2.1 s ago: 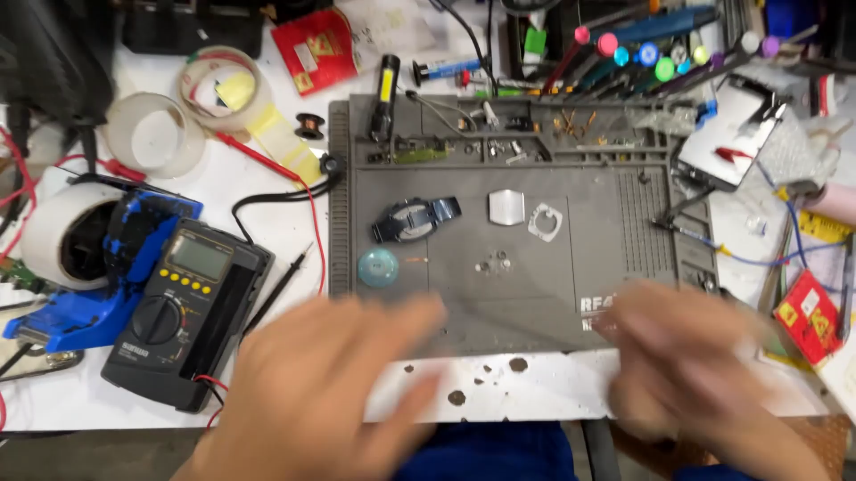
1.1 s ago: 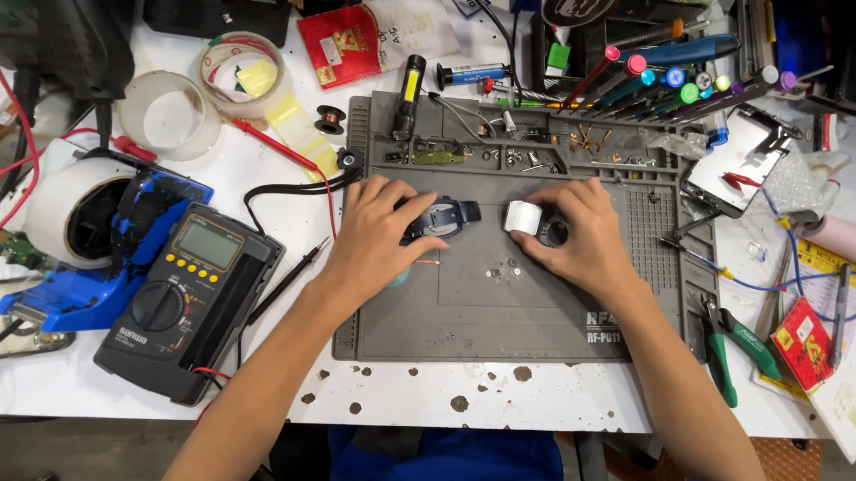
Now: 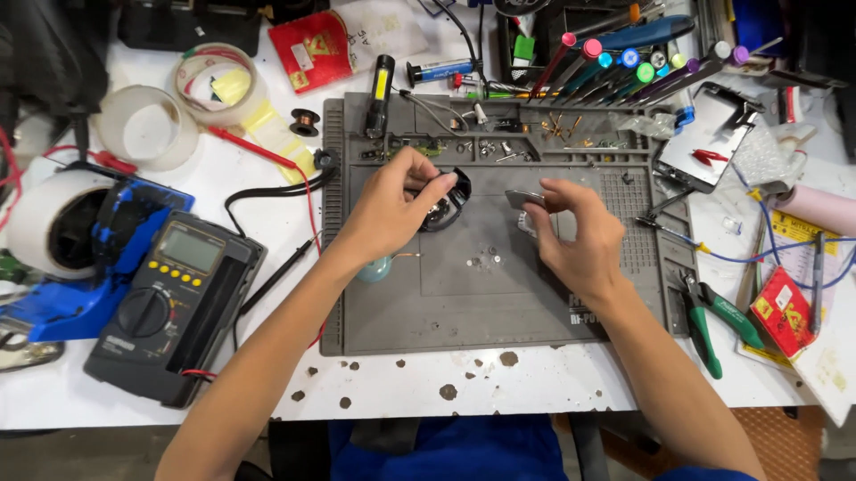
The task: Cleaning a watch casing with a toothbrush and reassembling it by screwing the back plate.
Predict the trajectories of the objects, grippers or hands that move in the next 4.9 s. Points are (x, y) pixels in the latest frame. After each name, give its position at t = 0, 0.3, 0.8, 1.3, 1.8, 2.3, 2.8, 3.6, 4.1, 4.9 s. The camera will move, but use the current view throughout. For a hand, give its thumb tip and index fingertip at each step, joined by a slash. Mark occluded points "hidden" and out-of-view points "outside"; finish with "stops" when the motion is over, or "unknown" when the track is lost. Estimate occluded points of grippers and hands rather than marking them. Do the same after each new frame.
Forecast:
dark blue metal wristwatch: (443, 203) (429, 209) (432, 207) (447, 205) (454, 207) (455, 209) (467, 215) (477, 221) (480, 226) (462, 223)
silver watch back plate: (524, 199) (503, 211) (507, 209) (511, 215) (508, 214) (526, 208) (510, 214) (493, 219) (485, 222) (464, 230)
left hand: (451, 182)/(433, 182) (444, 194)/(430, 194) (445, 208)/(427, 204) (445, 205)/(429, 201) (451, 210)/(435, 208) (454, 214)/(434, 219) (460, 231)/(456, 239) (448, 255)/(476, 217) (454, 267)/(480, 216) (451, 262)/(474, 218)
right hand: (535, 203)/(545, 180) (525, 206)/(529, 192) (522, 209)/(534, 180) (528, 216)/(537, 205) (529, 216)/(533, 201) (535, 212)/(548, 178) (515, 220)/(525, 193) (499, 226)/(509, 191) (490, 231)/(512, 176) (484, 233)/(487, 209)

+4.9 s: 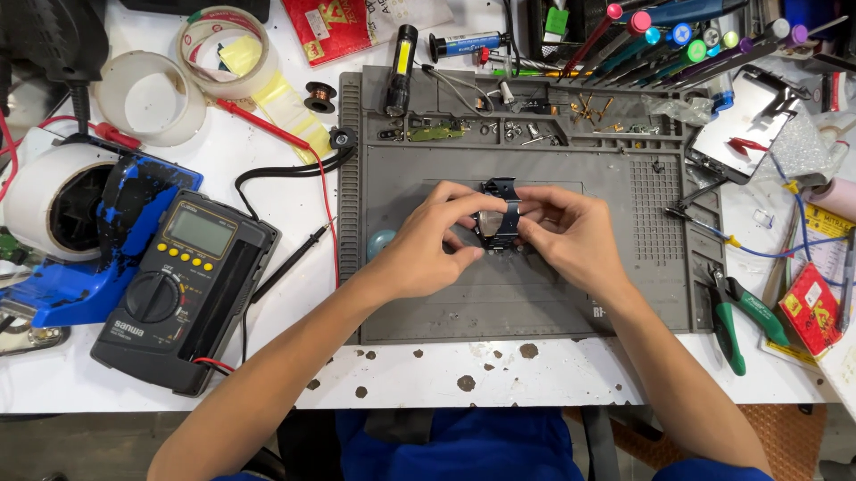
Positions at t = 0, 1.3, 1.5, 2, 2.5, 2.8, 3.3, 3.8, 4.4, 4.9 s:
silver watch back plate: (492, 220) (491, 216) (491, 216) (490, 215) (490, 216) (489, 216) (493, 216) (493, 214) (494, 215) (473, 196)
left hand: (477, 253)/(503, 208) (464, 233)/(503, 177) (466, 232)/(507, 178) (472, 230)/(505, 174) (462, 223)/(504, 175) (465, 227)/(506, 175) (467, 224)/(506, 179) (480, 223)/(505, 181) (479, 229)/(511, 184) (492, 226)/(511, 179)
right hand: (509, 223)/(512, 197) (508, 213)/(519, 200) (503, 210)/(518, 200) (509, 206)/(520, 192) (513, 205)/(521, 200) (508, 207)/(516, 202) (515, 208)/(518, 203) (508, 208)/(515, 203) (509, 214)/(515, 190) (513, 213)/(520, 172)

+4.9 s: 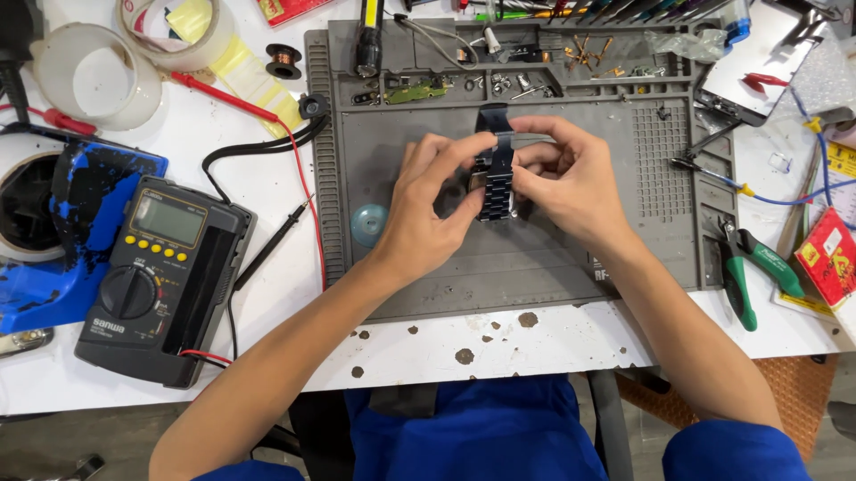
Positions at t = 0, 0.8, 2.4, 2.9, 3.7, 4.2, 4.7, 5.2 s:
dark blue metal wristwatch: (494, 167) (387, 119) (409, 142) (405, 143) (437, 159) (450, 163) (446, 165) (389, 118)
silver watch back plate: (457, 157) (407, 120) (425, 144) (421, 142) (453, 162) (463, 161) (460, 158) (409, 115)
left hand: (480, 188)/(496, 134) (377, 129)/(352, 86) (396, 145)/(391, 101) (391, 149)/(384, 101) (424, 164)/(417, 117) (435, 173)/(423, 118) (430, 176)/(423, 124) (382, 126)/(348, 69)
right hand: (502, 173)/(508, 127) (690, 203)/(701, 171) outside unknown

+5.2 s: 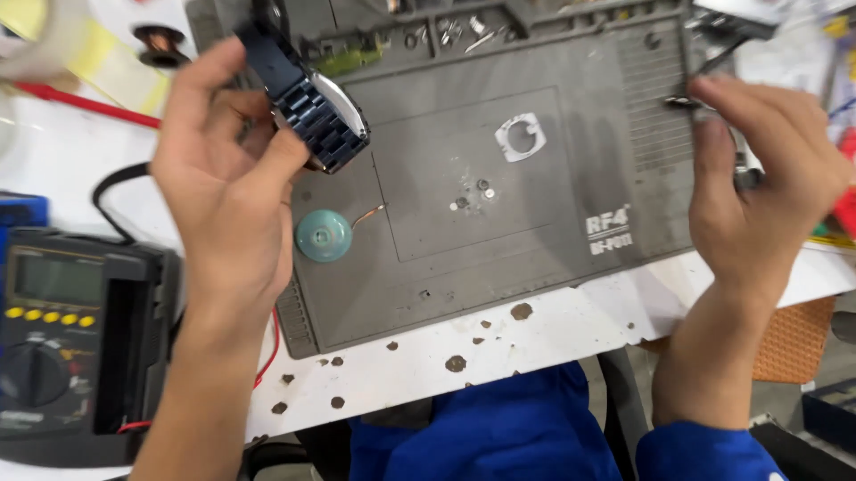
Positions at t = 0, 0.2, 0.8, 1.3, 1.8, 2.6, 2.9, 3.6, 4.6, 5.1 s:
dark blue metal wristwatch: (314, 114) (335, 125) (316, 151) (364, 150) (356, 150) (364, 157) (371, 158) (410, 192) (419, 205) (416, 212)
silver watch back plate: (340, 104) (361, 120) (346, 148) (389, 147) (384, 148) (391, 152) (394, 154) (431, 198) (438, 214) (436, 220)
white plastic movement spacer ring: (520, 136) (520, 136) (520, 136) (547, 136) (623, 134) stops
white and purple toothbrush: outside outside outside outside outside outside outside outside outside (823, 82)
shiny silver button cell: (488, 194) (488, 194) (488, 194) (488, 194) (474, 195) (560, 104) stops
left hand: (306, 126)/(244, 55) (327, 137)/(269, 64) (306, 163)/(236, 92) (350, 161)/(307, 92) (345, 163)/(298, 96) (352, 168)/(311, 99) (359, 166)/(316, 102) (398, 206)/(369, 141) (406, 221)/(389, 147) (399, 229)/(382, 152)
right hand: (699, 110)/(682, 93) (574, 162)/(561, 152) (458, 342)/(420, 254) (550, 149)/(560, 129) (489, 328)/(441, 243) (505, 283)/(515, 156) (490, 294)/(510, 174) (474, 246)/(483, 166) outside outside

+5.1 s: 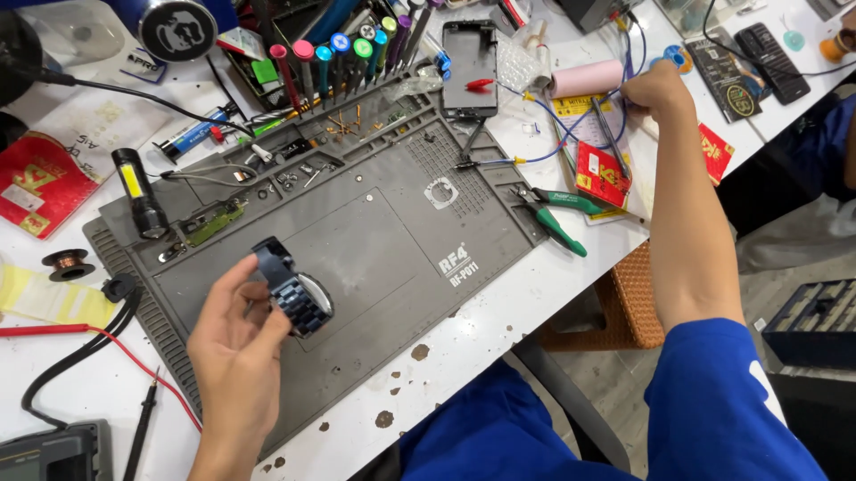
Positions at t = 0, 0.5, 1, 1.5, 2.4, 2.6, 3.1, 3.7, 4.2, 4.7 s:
dark blue metal wristwatch: (297, 293) (238, 264) (277, 282) (279, 279) (280, 276) (282, 273) (304, 271) (317, 270) stops
silver watch back plate: (314, 293) (258, 256) (291, 274) (295, 273) (295, 271) (300, 271) (308, 278) (317, 285) stops
white and purple toothbrush: (539, 116) (496, 171) (449, 229) (398, 229) (483, 234) (497, 220) (502, 193) stops
left hand: (286, 309)/(256, 260) (226, 279)/(184, 231) (277, 294)/(228, 270) (281, 293)/(237, 273) (280, 288)/(241, 268) (283, 285)/(250, 260) (304, 289)/(290, 250) (315, 299)/(308, 249) (315, 303)/(316, 251) (314, 305)/(318, 256)
right hand: (632, 93)/(636, 87) (612, 203)/(633, 197) (489, 270)/(476, 237) (445, 263)/(418, 232) (515, 256)/(499, 227) (526, 233)/(509, 204) (338, 262)/(316, 251) (337, 285)/(325, 260) (346, 286)/(344, 250) (348, 278)/(340, 256)

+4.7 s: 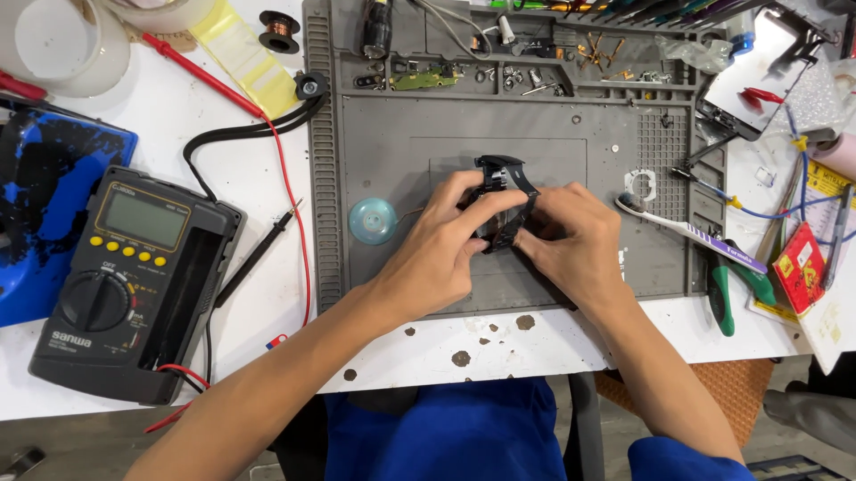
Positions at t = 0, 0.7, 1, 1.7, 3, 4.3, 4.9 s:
silver watch back plate: (493, 215) (494, 211) (488, 216) (481, 206) (512, 198) (497, 208) (497, 208)
red precision screwdriver: outside outside outside hidden (608, 191) (599, 185) (603, 184)
left hand: (477, 234)/(526, 196) (490, 238)/(515, 182) (477, 234)/(515, 191) (466, 231)/(502, 191) (482, 225)/(497, 178) (493, 228)/(514, 182) (488, 227)/(519, 177)
right hand: (506, 223)/(518, 200) (514, 215)/(516, 201) (545, 198)/(522, 205) outside/(595, 7) (577, 196)/(572, 191) (568, 191)/(565, 182) (577, 188)/(572, 178)

